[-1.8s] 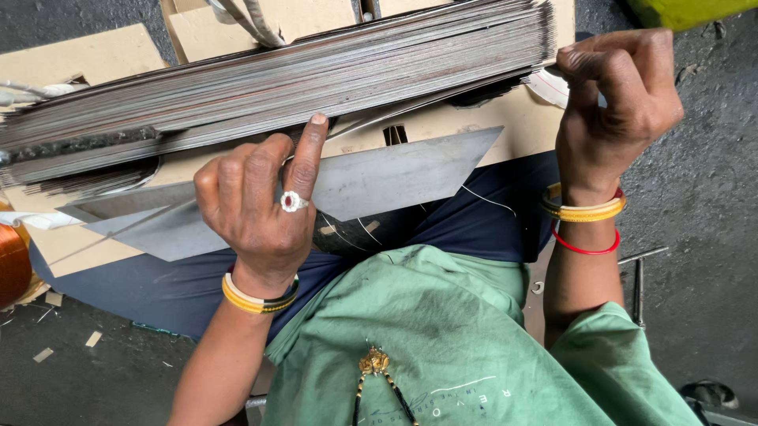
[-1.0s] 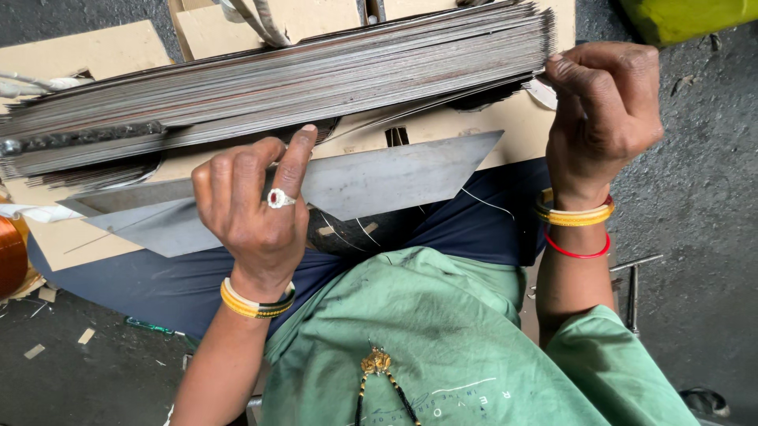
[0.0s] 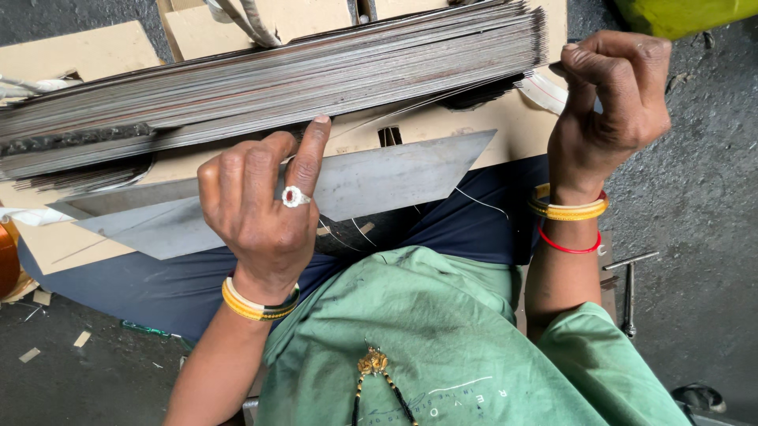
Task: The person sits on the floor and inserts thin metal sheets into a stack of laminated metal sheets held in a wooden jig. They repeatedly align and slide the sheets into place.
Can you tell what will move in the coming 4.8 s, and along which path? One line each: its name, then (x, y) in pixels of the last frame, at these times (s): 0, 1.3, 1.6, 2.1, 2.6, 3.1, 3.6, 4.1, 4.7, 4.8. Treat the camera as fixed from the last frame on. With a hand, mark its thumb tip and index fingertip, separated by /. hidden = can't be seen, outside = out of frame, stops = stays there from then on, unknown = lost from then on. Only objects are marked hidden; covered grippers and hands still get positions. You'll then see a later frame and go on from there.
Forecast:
thin notched metal sheet: (334, 136) (307, 125) (305, 118) (289, 120) (290, 116) (297, 121) hidden hidden hidden hidden
thin notched metal sheet: (329, 183) (329, 183) (329, 183) (329, 183) (329, 183) (329, 183) (316, 165) stops
left hand: (293, 156)/(322, 115) (274, 119)/(269, 132) (268, 120)/(269, 124) (169, 142)/(158, 131) (156, 154)/(158, 142) (160, 163)/(157, 150) (299, 219)/(256, 151) (295, 214)/(255, 147) (293, 204)/(258, 155) (292, 205)/(254, 155)
right hand: (572, 54)/(575, 57) (560, 83)/(545, 58) (558, 84)/(538, 56) (519, 92)/(491, 75) (511, 85)/(487, 85) (500, 90)/(481, 91) (344, 207)/(335, 148) (329, 197)/(322, 141) (323, 185)/(318, 141) (323, 188)/(321, 145)

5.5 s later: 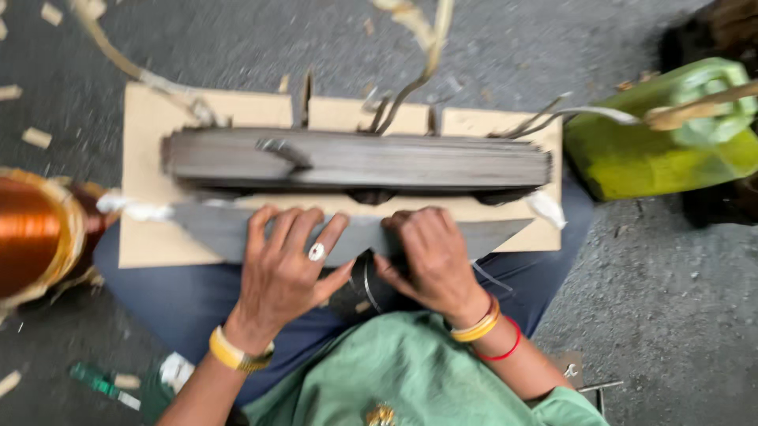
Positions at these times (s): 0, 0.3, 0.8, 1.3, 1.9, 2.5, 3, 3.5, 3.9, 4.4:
knife with black taped handle: (285, 153) (285, 153) (285, 153) (285, 153) (285, 153) (285, 153) (285, 153) (285, 153) (285, 153) (413, 115)
thin notched metal sheet: (365, 233) (359, 229) (354, 227) (340, 198) (351, 187) (352, 192) (351, 192) (355, 189) (396, 191) hidden
left hand: (346, 263)/(340, 219) (338, 252)/(353, 230) (212, 233)/(212, 221) (146, 175)/(143, 168) (151, 182)/(145, 177) (238, 186)/(233, 186) (249, 187)/(245, 189) (254, 185)/(251, 190) (369, 194)/(373, 179) (368, 186)/(369, 177)
right hand: (377, 256)/(392, 223) (394, 250)/(391, 229) (414, 245)/(412, 236) (395, 208)/(401, 203) (411, 191)/(414, 191) (433, 187)/(433, 195) (439, 188)/(440, 198) (441, 190)/(443, 198) (419, 198)/(432, 188) (412, 194)/(443, 177)

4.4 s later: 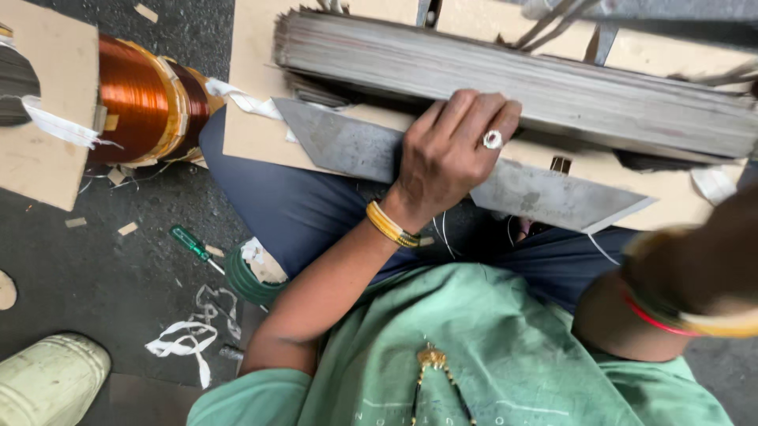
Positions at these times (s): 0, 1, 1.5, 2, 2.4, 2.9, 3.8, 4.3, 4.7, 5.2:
knife with black taped handle: (663, 9) (617, 207) (730, 113) (641, 109) stops
thin notched metal sheet: (491, 185) (491, 185) (491, 185) (491, 185) (491, 185) (491, 185) (463, 172) (502, 192) (547, 152) (545, 159)
left hand: (497, 116)/(504, 105) (485, 122)/(509, 110) (482, 115)/(497, 103) (363, 93)/(368, 94) (382, 95)/(382, 102) (380, 105)/(387, 99) (441, 193)/(438, 145) (430, 186)/(456, 167) (458, 153)/(494, 138) (490, 153)/(503, 143)
right hand: (598, 136)/(654, 119) (623, 210)/(624, 199) (732, 150)/(749, 128) (616, 154)/(622, 150) (626, 147)/(624, 159) (612, 147)/(612, 160) (473, 201)/(514, 166) (668, 228)/(661, 208) (744, 191)/(750, 193) outside/(757, 186)

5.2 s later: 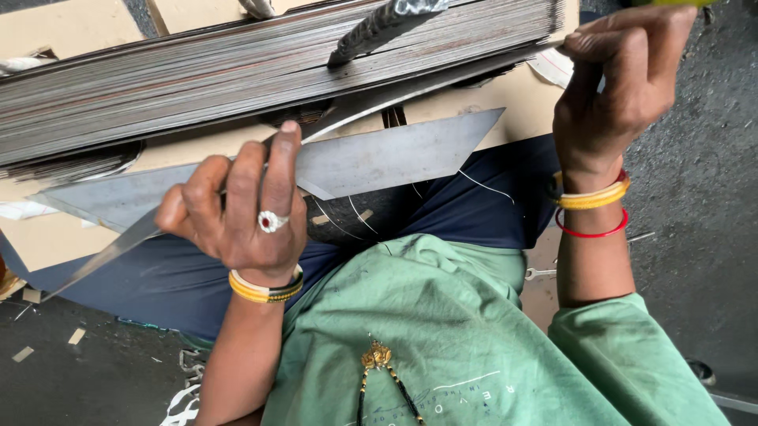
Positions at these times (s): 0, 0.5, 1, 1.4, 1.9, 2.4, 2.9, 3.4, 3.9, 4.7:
thin notched metal sheet: (310, 134) (279, 179) (289, 183) (297, 189) (308, 132) (319, 120) (308, 96) (309, 92) (299, 90) (303, 88)
left hand: (285, 138)/(285, 124) (266, 193)/(252, 180) (270, 206)/(250, 192) (269, 211)/(252, 196) (287, 145)/(287, 127) (299, 118)/(298, 106) (259, 106)/(255, 108) (259, 100)/(261, 106) (166, 118)/(150, 124) (166, 131)/(151, 131)
right hand: (584, 29)/(583, 43) (490, 103)/(523, 63) (450, 121)/(468, 75) (445, 125)/(478, 73) (544, 49)/(569, 19) (589, 34)/(586, 37) (600, 37)/(589, 21) (584, 32)/(574, 20) (533, 55)/(508, 33) (494, 61)/(483, 62)

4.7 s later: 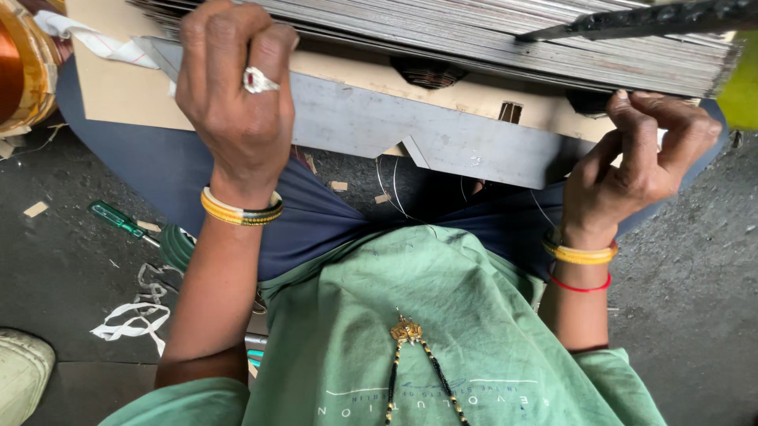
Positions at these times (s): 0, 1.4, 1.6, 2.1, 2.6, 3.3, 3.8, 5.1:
thin notched metal sheet: (409, 121) (397, 108) (388, 107) (388, 60) (468, 85) (493, 64) (495, 59) (391, 70)
left hand: (295, 39)/(293, 33) (328, 106)/(341, 88) (163, 39)/(162, 31) outside/(75, 7) (311, 88)/(256, 27) (305, 92)/(266, 31) (273, 93)/(264, 29) (145, 4)/(136, 13)
right hand: (615, 107)/(608, 104) (454, 131)/(467, 125) (482, 125)/(475, 128) (481, 102)/(473, 86) (539, 153)/(553, 143) (548, 154)/(566, 143) (555, 157)/(570, 143) (497, 128)/(501, 113)

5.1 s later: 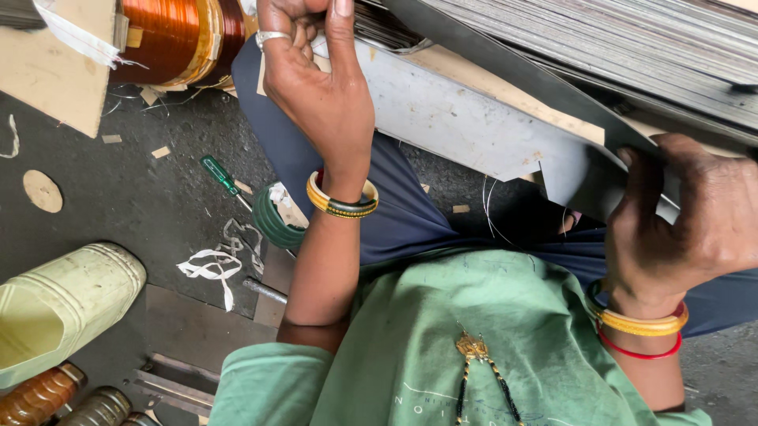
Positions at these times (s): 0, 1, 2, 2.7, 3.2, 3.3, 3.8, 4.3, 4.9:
thin notched metal sheet: (545, 92) (559, 63) (596, 75) (622, 87) (592, 74) (584, 77) (595, 76) hidden hidden
left hand: (342, 4)/(331, 11) outside (540, 57)/(566, 19) (574, 76)/(591, 63) (464, 23)/(453, 42) (465, 23)/(458, 41) (465, 30)/(484, 23) (517, 180)/(544, 99) (517, 182)/(543, 98)
right hand: (638, 167)/(651, 154) (649, 125)/(675, 92) (720, 147)/(742, 134) (719, 124)/(729, 130) (730, 128)/(733, 139) (726, 130)/(726, 142) (723, 137)/(732, 139) (549, 188)/(603, 132) (553, 182)/(603, 134)

